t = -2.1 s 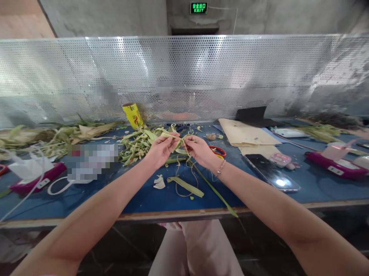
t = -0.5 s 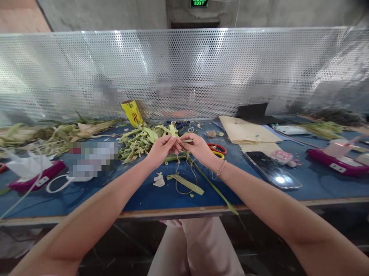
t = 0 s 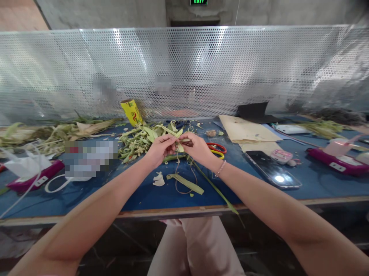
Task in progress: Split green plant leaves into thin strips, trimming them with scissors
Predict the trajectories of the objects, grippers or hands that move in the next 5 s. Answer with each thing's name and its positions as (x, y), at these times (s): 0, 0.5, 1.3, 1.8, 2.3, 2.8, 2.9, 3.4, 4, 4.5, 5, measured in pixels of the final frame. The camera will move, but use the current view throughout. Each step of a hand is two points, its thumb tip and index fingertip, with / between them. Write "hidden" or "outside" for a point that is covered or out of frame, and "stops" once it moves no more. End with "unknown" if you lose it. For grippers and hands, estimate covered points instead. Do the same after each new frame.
left hand: (178, 139)/(177, 142) (178, 145)/(175, 147) (183, 144)/(177, 143) (179, 140)/(177, 144) (180, 144)/(176, 146) (183, 149)/(179, 152) (184, 148)/(179, 152) (184, 146)/(180, 154) (181, 142)/(180, 150) (183, 145)/(182, 151) (182, 141)/(178, 148)
right hand: (180, 146)/(179, 142) (179, 143)/(180, 134) (182, 141)/(187, 148) (187, 138)/(184, 141) (186, 142)/(182, 144) (182, 144)/(179, 144) (182, 144)/(181, 143) (180, 145)/(183, 141) (179, 142)/(186, 143) (184, 144)/(185, 135) (185, 135)/(177, 138)

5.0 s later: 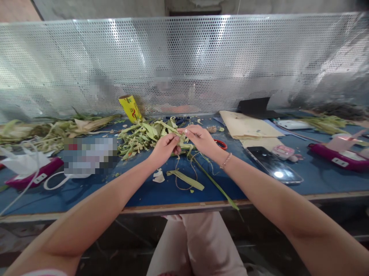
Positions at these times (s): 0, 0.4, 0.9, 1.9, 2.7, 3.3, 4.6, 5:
left hand: (181, 137)/(178, 144) (181, 138)/(179, 144) (183, 142)/(182, 147) (180, 139)/(179, 143) (179, 146)/(181, 140) (183, 140)/(179, 140) (182, 142)/(180, 144) (180, 145)/(178, 145)
right hand: (184, 131)/(176, 134) (182, 137)/(176, 138) (183, 137)/(179, 137) (181, 138)/(179, 134) (183, 137)/(183, 134) (185, 137)/(184, 134) (183, 136)/(181, 134) (184, 136)/(186, 129)

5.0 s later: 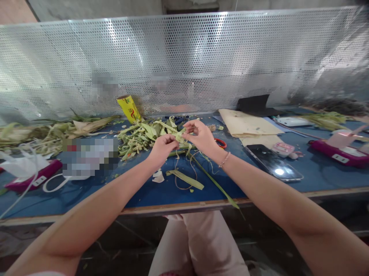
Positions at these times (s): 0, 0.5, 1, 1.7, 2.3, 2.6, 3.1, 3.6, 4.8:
left hand: (178, 144)/(177, 145) (179, 145)/(177, 145) (182, 144)/(179, 145) (181, 148)/(178, 147) (181, 150)/(181, 149) (186, 153)/(184, 153) (190, 149)/(186, 150) (182, 137)/(182, 147) unknown
right hand: (182, 135)/(184, 128) (181, 135)/(176, 128) (181, 134)/(177, 135) (183, 132)/(177, 134) (182, 133)/(177, 135) (183, 133)/(179, 137) (185, 131)/(181, 135) (184, 131)/(180, 135) (181, 131)/(175, 133)

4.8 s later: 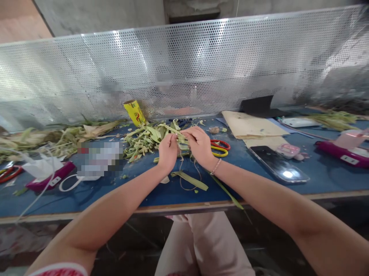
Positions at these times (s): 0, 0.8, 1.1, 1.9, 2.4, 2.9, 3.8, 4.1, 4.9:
right hand: (185, 134)/(179, 136) (189, 129)/(189, 126) (181, 134)/(185, 144) (179, 138)/(184, 140) (183, 137)/(185, 140) (184, 136)/(185, 139) (185, 135)/(185, 137) (185, 138)/(185, 140) (186, 132)/(189, 136)

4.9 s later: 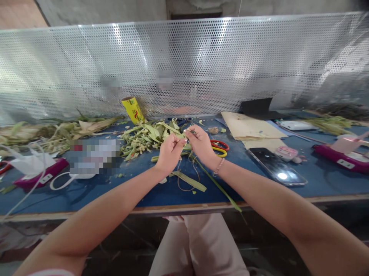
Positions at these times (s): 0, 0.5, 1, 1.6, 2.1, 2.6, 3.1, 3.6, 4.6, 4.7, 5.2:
pale green leaf strips: (183, 136) (179, 143) (180, 139) (180, 135) (181, 135) (181, 137) stops
left hand: (185, 139)/(178, 146) (180, 136)/(177, 140) (180, 138)/(176, 139) (180, 139)/(175, 138) (184, 141)/(184, 135) (184, 143)/(184, 143) (182, 141)/(182, 141) (183, 140)/(180, 140) (180, 138)/(177, 140) stops
right hand: (185, 132)/(188, 135) (178, 141)/(184, 144) (183, 140)/(188, 136) (183, 140)/(185, 145) (184, 140)/(181, 143) (183, 140)/(182, 143) (187, 138)/(181, 136) (186, 141)/(184, 145) (185, 141)/(181, 144) (185, 141)/(180, 144) (187, 140)/(183, 140)

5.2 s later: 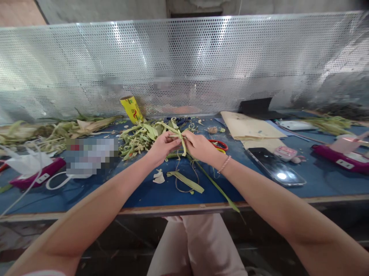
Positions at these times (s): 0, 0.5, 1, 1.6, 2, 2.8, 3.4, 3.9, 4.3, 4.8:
left hand: (182, 140)/(176, 139) (183, 142)/(180, 139) (180, 139)/(181, 141) (182, 143)/(182, 141) (181, 142)/(179, 141) (178, 137)/(176, 141) (179, 137)/(172, 143) (183, 141)/(178, 147) stops
right hand: (185, 140)/(181, 139) (184, 142)/(181, 139) (184, 138)/(181, 139) (183, 139)/(181, 139) (180, 145)/(183, 138) (180, 144)/(182, 148) (182, 145)/(181, 147) (185, 141)/(183, 145) stops

